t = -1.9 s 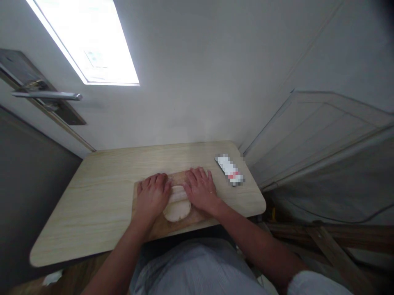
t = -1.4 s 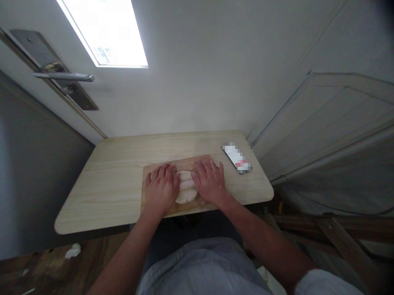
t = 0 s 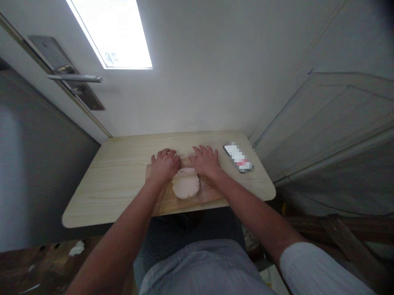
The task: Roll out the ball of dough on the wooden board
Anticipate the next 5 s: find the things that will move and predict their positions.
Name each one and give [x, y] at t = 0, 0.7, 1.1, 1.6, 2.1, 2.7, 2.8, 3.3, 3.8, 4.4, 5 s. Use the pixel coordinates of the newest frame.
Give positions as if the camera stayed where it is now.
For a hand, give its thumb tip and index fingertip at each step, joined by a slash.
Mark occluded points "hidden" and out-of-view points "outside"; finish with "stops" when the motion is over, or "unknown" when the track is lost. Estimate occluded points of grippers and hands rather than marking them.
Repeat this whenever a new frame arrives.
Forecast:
wooden rolling pin: [187, 171] [189, 179] [190, 184] [192, 188] [192, 190] [190, 182] [189, 182] [188, 177] [187, 173] [185, 170] [186, 173]
left hand: [177, 157]/[176, 154] [181, 170]/[179, 164] [183, 176]/[179, 166] [185, 186]/[181, 173] [185, 189]/[181, 174] [183, 176]/[180, 165] [183, 174]/[180, 165] [181, 168]/[180, 160] [179, 161]/[178, 155] [176, 155]/[176, 156] [177, 158]/[176, 158]
right hand: [191, 156]/[194, 147] [194, 168]/[197, 157] [195, 174]/[199, 163] [197, 183]/[201, 170] [199, 187]/[203, 173] [194, 172]/[198, 162] [194, 170]/[197, 160] [193, 165]/[195, 154] [191, 159]/[194, 150] [189, 154]/[193, 146] [192, 157]/[194, 150]

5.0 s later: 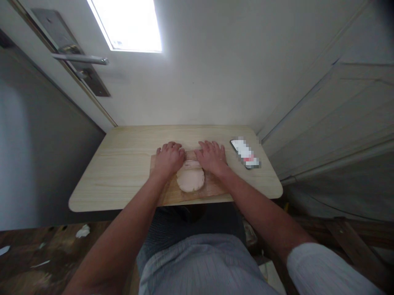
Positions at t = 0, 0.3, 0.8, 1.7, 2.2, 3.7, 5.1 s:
left hand: [182, 150]/[181, 150] [183, 153]/[182, 150] [185, 159]/[183, 157] [186, 161]/[183, 156] [183, 152]/[181, 150] [181, 140]/[178, 145] [182, 149]/[180, 152]
right hand: [197, 150]/[200, 143] [198, 153]/[201, 145] [199, 159]/[202, 151] [198, 160]/[201, 150] [195, 152]/[199, 143] [193, 143]/[199, 138] [196, 150]/[200, 144]

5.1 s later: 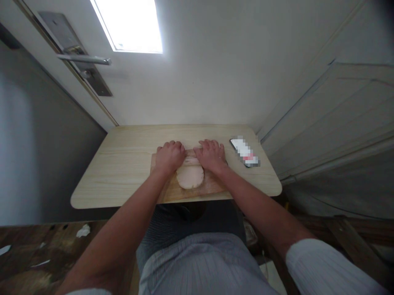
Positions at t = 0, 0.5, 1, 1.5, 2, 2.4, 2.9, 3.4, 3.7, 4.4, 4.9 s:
wooden rolling pin: [190, 161] [191, 165] [193, 171] [194, 173] [195, 178] [194, 177] [195, 178] [194, 176] [193, 173] [190, 169] [190, 168]
left hand: [182, 148]/[180, 150] [185, 153]/[182, 152] [187, 162]/[184, 157] [188, 167]/[185, 158] [188, 178]/[186, 166] [189, 179]/[187, 168] [185, 170]/[183, 160] [184, 167]/[183, 157] [183, 162]/[182, 156] [179, 153]/[178, 151] [179, 150]/[177, 153]
right hand: [196, 148]/[200, 142] [197, 154]/[201, 147] [198, 163]/[201, 156] [200, 170]/[204, 159] [200, 181]/[206, 167] [199, 165]/[202, 159] [199, 166]/[204, 155] [201, 161]/[202, 152] [198, 157]/[200, 149] [195, 150]/[198, 144] [194, 148]/[199, 143]

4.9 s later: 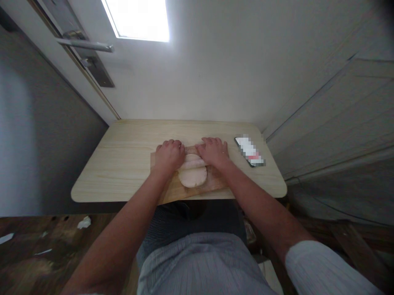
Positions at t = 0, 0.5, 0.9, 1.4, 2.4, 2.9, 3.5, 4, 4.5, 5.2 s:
wooden rolling pin: [193, 165] [192, 161] [192, 161] [192, 162] [194, 167] [195, 168] [196, 172] [197, 175] [199, 178] [201, 185]
left hand: [183, 146]/[180, 150] [182, 140]/[179, 144] [181, 139]/[179, 143] [182, 141]/[179, 145] [186, 151]/[183, 151] [187, 155]/[185, 150] [189, 160]/[186, 151] [190, 166]/[187, 156] [192, 170]/[189, 160] [194, 184]/[194, 171]
right hand: [197, 145]/[203, 140] [197, 140]/[203, 137] [197, 139]/[203, 137] [197, 142]/[204, 138] [201, 149]/[204, 142] [203, 153]/[206, 143] [205, 158]/[206, 151] [205, 164]/[208, 155] [206, 168]/[209, 160] [211, 183]/[213, 169]

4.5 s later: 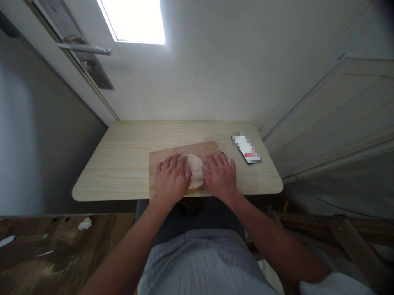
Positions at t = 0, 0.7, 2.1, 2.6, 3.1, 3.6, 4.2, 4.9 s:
wooden rolling pin: [196, 175] [198, 182] [195, 176] [193, 170] [191, 165] [192, 166] [193, 171] [194, 179]
left hand: [189, 167]/[186, 158] [192, 181]/[191, 169] [189, 172]/[187, 161] [187, 161]/[185, 151] [184, 154]/[183, 146] [185, 156]/[185, 147] [187, 164]/[186, 154] [189, 177]/[187, 163]
right hand: [204, 166]/[206, 158] [208, 180]/[210, 166] [203, 170]/[204, 160] [199, 157]/[201, 147] [198, 153]/[199, 145] [199, 154]/[200, 145] [200, 162]/[200, 153] [202, 175]/[203, 163]

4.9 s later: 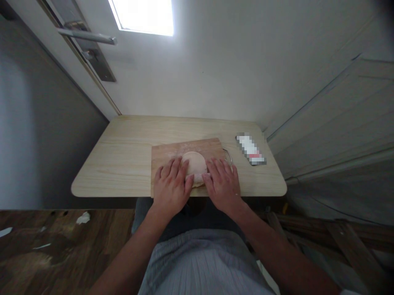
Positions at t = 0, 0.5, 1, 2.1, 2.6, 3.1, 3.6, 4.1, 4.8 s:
wooden rolling pin: [197, 178] [194, 169] [192, 164] [190, 157] [190, 156] [189, 155] [189, 154] [189, 155] [190, 157]
left hand: [192, 176]/[190, 162] [188, 164]/[186, 153] [186, 154]/[184, 147] [180, 138]/[177, 141] [179, 135]/[176, 139] [177, 132]/[174, 136] [177, 129]/[174, 132] [177, 133]/[176, 136] [180, 138]/[178, 141]
right hand: [205, 174]/[206, 162] [200, 159]/[201, 149] [197, 150]/[199, 140] [194, 139]/[198, 133] [195, 136]/[199, 133] [195, 135]/[199, 132] [194, 133]/[200, 131] [195, 135]/[200, 133] [196, 138]/[201, 134]

